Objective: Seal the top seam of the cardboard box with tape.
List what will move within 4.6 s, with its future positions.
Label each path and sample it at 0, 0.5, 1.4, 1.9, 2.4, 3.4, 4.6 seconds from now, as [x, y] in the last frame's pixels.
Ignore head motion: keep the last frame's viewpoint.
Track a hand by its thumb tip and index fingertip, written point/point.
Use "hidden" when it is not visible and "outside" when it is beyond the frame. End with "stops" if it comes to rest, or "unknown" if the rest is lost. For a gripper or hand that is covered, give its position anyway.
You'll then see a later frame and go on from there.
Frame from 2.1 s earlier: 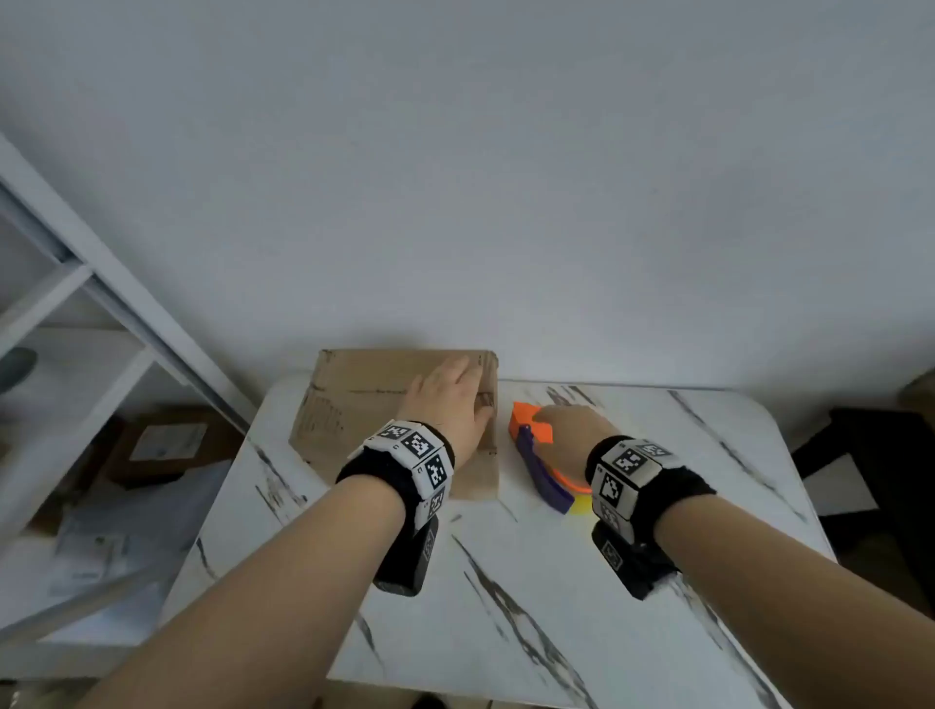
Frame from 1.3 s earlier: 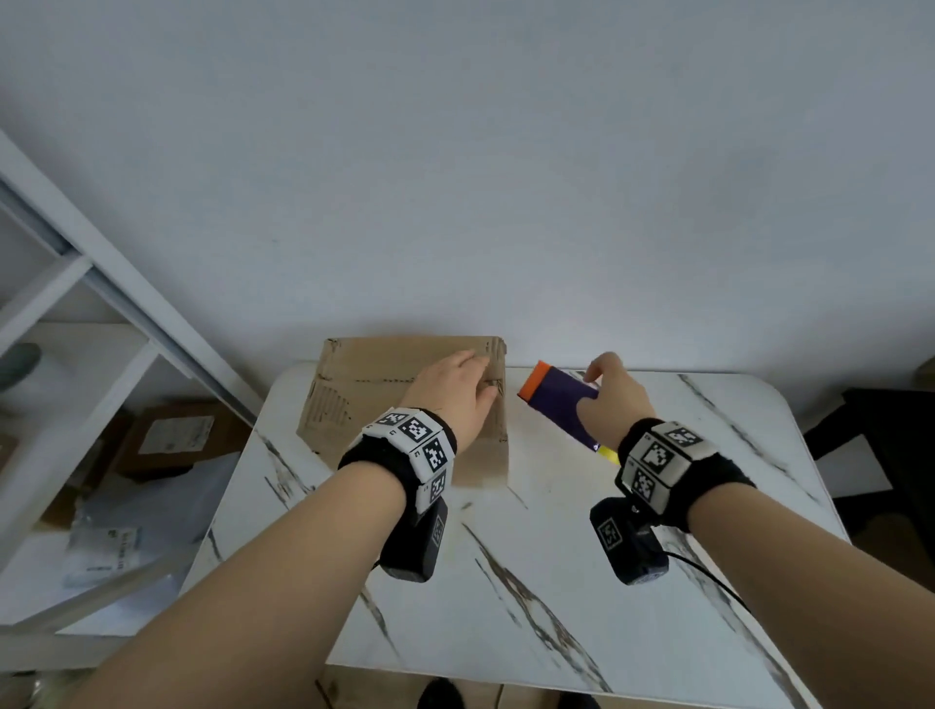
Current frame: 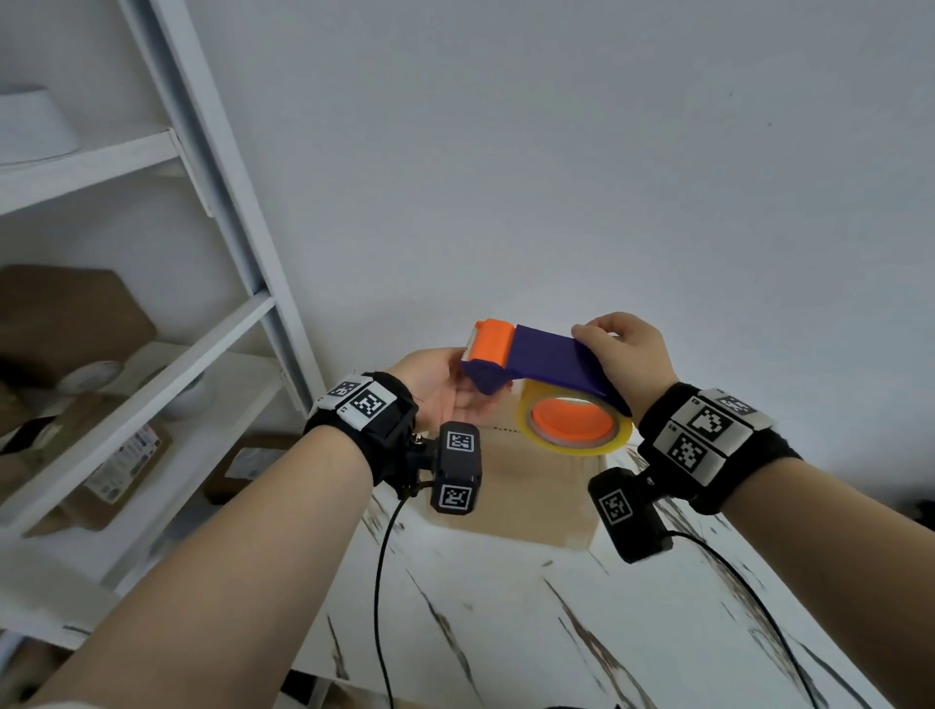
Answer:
purple and orange tape dispenser with tape roll: [549, 380] [518, 377] [503, 387] [509, 396] [522, 392] [570, 364] [557, 406]
left hand: [477, 354]/[501, 367] [462, 366]/[483, 366] [433, 346]/[448, 351] [445, 370]/[457, 366] [461, 378]/[471, 375] [513, 362]/[516, 359] [461, 385]/[468, 388]
right hand: [574, 323]/[576, 333] [547, 332]/[549, 349] [534, 346]/[536, 362] [538, 350]/[541, 368] [550, 348]/[555, 365] [590, 323]/[600, 338] [546, 368]/[553, 380]

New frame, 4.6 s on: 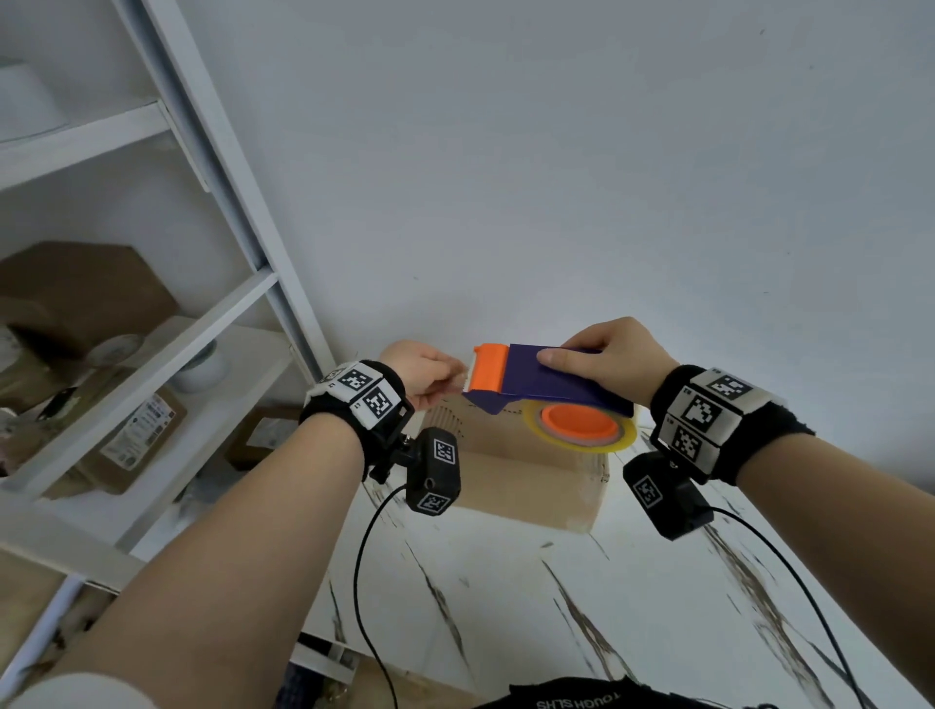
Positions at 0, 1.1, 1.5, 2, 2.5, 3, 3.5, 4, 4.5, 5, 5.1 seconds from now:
purple and orange tape dispenser with tape roll: [552, 389] [529, 390] [521, 391] [528, 392] [533, 395] [546, 395] [563, 397] [563, 388] [573, 381] [628, 391] [628, 391]
left hand: [455, 365]/[462, 368] [419, 384]/[411, 391] [424, 391]/[415, 403] [440, 425]/[427, 421] [450, 392]/[453, 402] [489, 476]/[485, 374] stops
right hand: [539, 350]/[548, 362] [508, 351]/[531, 361] [500, 353]/[526, 363] [507, 354]/[533, 365] [512, 356]/[539, 366] [524, 356]/[553, 367] [539, 362]/[562, 370] [559, 406]/[565, 339] [623, 384]/[608, 334] [692, 399]/[667, 352] [693, 401]/[667, 355]

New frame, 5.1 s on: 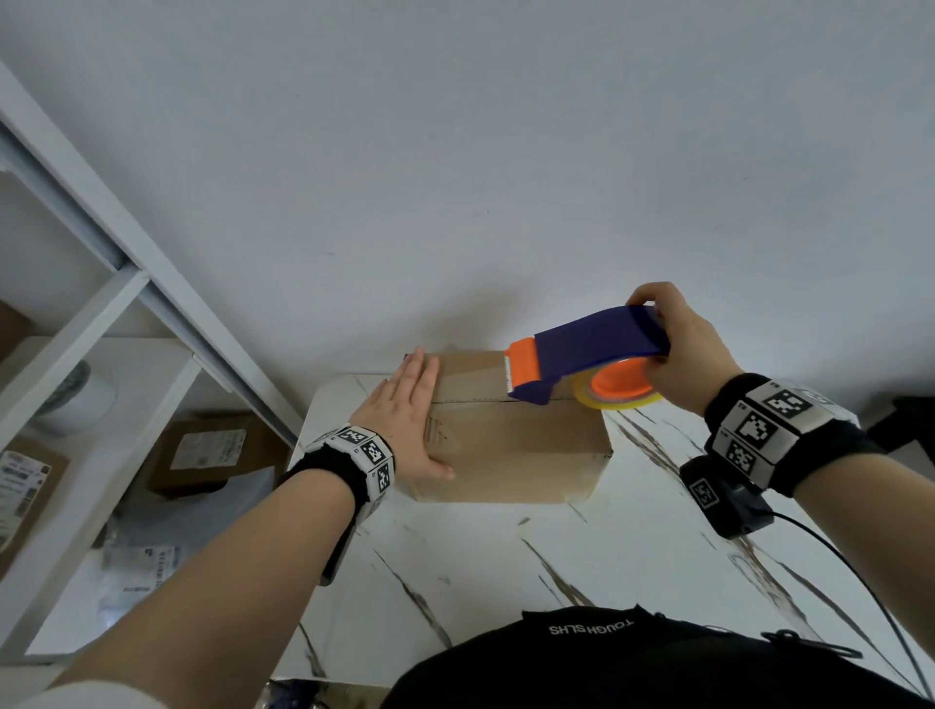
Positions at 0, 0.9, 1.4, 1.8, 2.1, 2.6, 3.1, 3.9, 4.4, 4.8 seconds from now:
purple and orange tape dispenser with tape roll: [592, 355] [590, 354] [587, 356] [583, 356] [583, 356] [577, 357] [581, 357] [662, 367] stops
left hand: [457, 471]/[433, 351] [502, 458]/[455, 366] [504, 455]/[459, 377] [503, 456]/[473, 378] [506, 455]/[480, 377] [534, 457]/[510, 378] [541, 457]/[513, 389] [542, 453]/[515, 372] [584, 459]/[543, 384] [644, 463]/[567, 386]
right hand: [661, 357]/[629, 309] [660, 354]/[628, 309] [648, 362]/[620, 306] [646, 359]/[616, 306] [643, 358]/[614, 305] [637, 359]/[608, 304] [641, 358]/[609, 296] [733, 372]/[699, 309] [730, 380]/[703, 319] [728, 383]/[706, 321]

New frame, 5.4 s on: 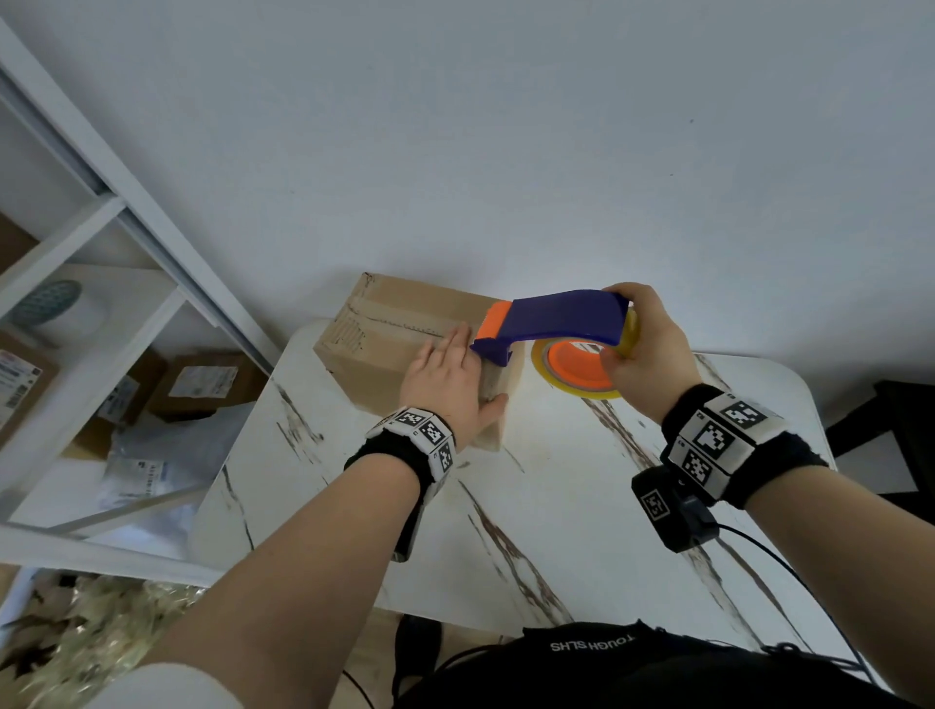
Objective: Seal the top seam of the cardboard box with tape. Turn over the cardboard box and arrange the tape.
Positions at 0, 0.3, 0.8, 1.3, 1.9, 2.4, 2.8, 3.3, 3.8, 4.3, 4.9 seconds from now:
brown cardboard box: [422, 355] [423, 352] [434, 346] [431, 347] [418, 341] [385, 339] [383, 339] [385, 339] [383, 336] [387, 335] [397, 351]
purple and orange tape dispenser with tape roll: [561, 335] [597, 346] [594, 374] [585, 380] [567, 381] [511, 412] [545, 427] [512, 428] [486, 397] [534, 402] [547, 412]
left hand: [506, 388]/[475, 343] [502, 384]/[478, 324] [504, 391]/[488, 325] [505, 389]/[490, 328] [502, 376]/[483, 314] [453, 390]/[485, 325] [445, 375]/[482, 320] [451, 389]/[485, 326] [465, 369]/[486, 343] [447, 373]/[483, 352] [444, 394]/[421, 331]
right hand: [615, 351]/[602, 296] [656, 373]/[643, 310] [656, 402]/[637, 336] [641, 410]/[633, 349] [620, 416]/[618, 356] [527, 446]/[549, 378] [567, 482]/[581, 407] [526, 455]/[541, 404] [509, 404]/[507, 367] [536, 437]/[543, 369] [526, 455]/[514, 403]

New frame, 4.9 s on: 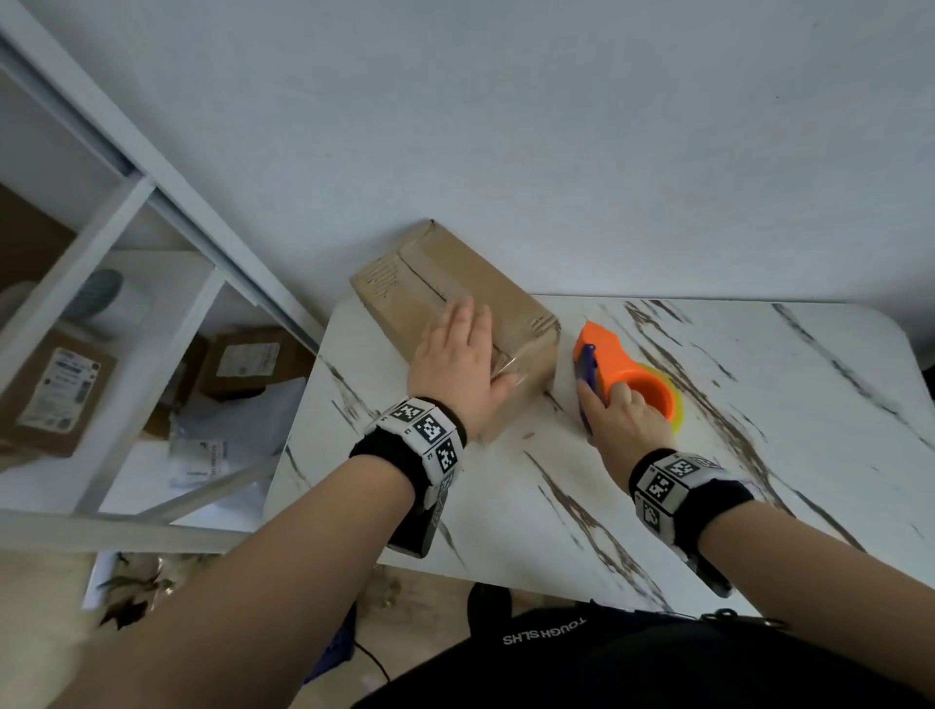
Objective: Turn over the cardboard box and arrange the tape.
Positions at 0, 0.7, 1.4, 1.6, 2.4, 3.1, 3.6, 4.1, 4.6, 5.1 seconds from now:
brown cardboard box: [456, 325] [460, 333] [464, 334] [457, 339] [440, 363] [431, 358] [426, 358] [425, 357] [418, 366] [417, 369]
left hand: [514, 368]/[483, 302] [488, 397]/[468, 323] [469, 420]/[476, 330] [449, 416]/[453, 328] [417, 396]/[400, 324] [404, 391]/[391, 319] [395, 388]/[382, 310] [385, 393]/[376, 309] [393, 401]/[358, 309] [436, 432]/[427, 335]
right hand: [598, 425]/[581, 370] [514, 419]/[495, 372] [521, 421]/[499, 381] [504, 422]/[495, 398] [504, 398]/[489, 348] [415, 398]/[441, 337] [474, 403]/[508, 336] [482, 395]/[504, 332] [454, 406]/[491, 366] [487, 367]/[519, 302]

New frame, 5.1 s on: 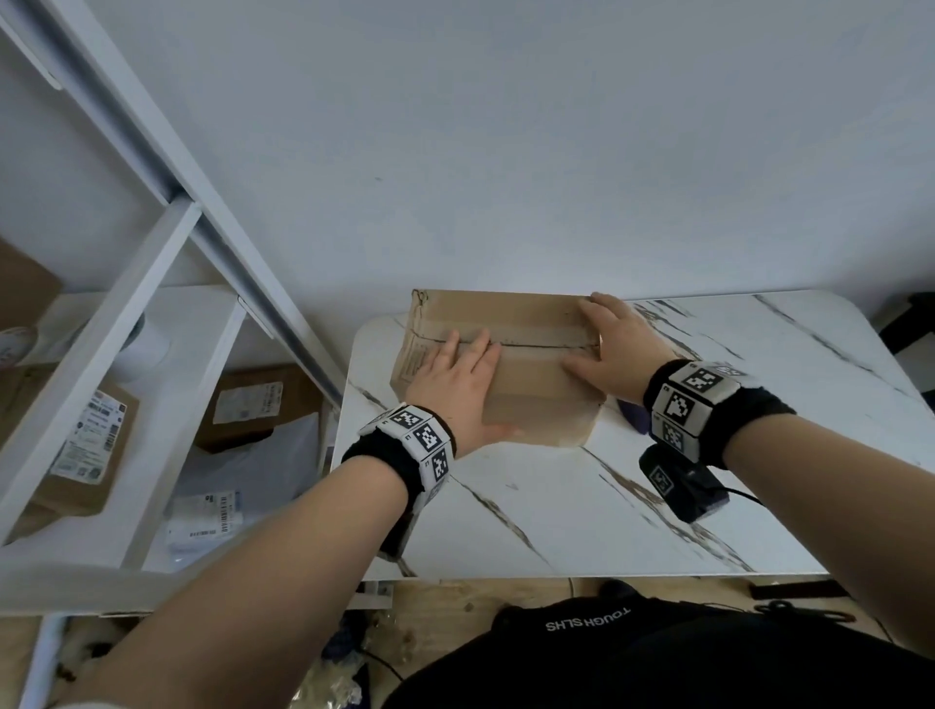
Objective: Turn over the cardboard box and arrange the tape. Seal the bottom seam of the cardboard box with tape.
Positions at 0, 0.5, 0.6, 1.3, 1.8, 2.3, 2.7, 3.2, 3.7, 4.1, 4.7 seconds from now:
brown cardboard box: [500, 364] [516, 373] [519, 373] [556, 362] [569, 342] [573, 346] [572, 360] stops
purple and orange tape dispenser with tape roll: [638, 406] [638, 406] [638, 406] [638, 406] [663, 372] [694, 332] [711, 308] [680, 337] [735, 371] [718, 365] [705, 369]
left hand: [524, 423]/[497, 335] [552, 438]/[521, 337] [569, 450]/[528, 337] [590, 424]/[585, 346] [600, 398]/[580, 334] [598, 395]/[575, 333] [582, 257]/[591, 266] [540, 334]/[551, 313] [494, 382]/[492, 373] [502, 381]/[505, 381] [501, 390]/[501, 389]
right hand: [564, 356]/[579, 297] [567, 379]/[611, 341] [567, 378]/[615, 345] [606, 355]/[644, 382] [628, 413]/[619, 411] [715, 327]/[717, 298] [715, 243]/[739, 284] [671, 278]/[700, 306] [694, 319]/[742, 343] [674, 315]/[713, 332] [660, 322]/[710, 340]

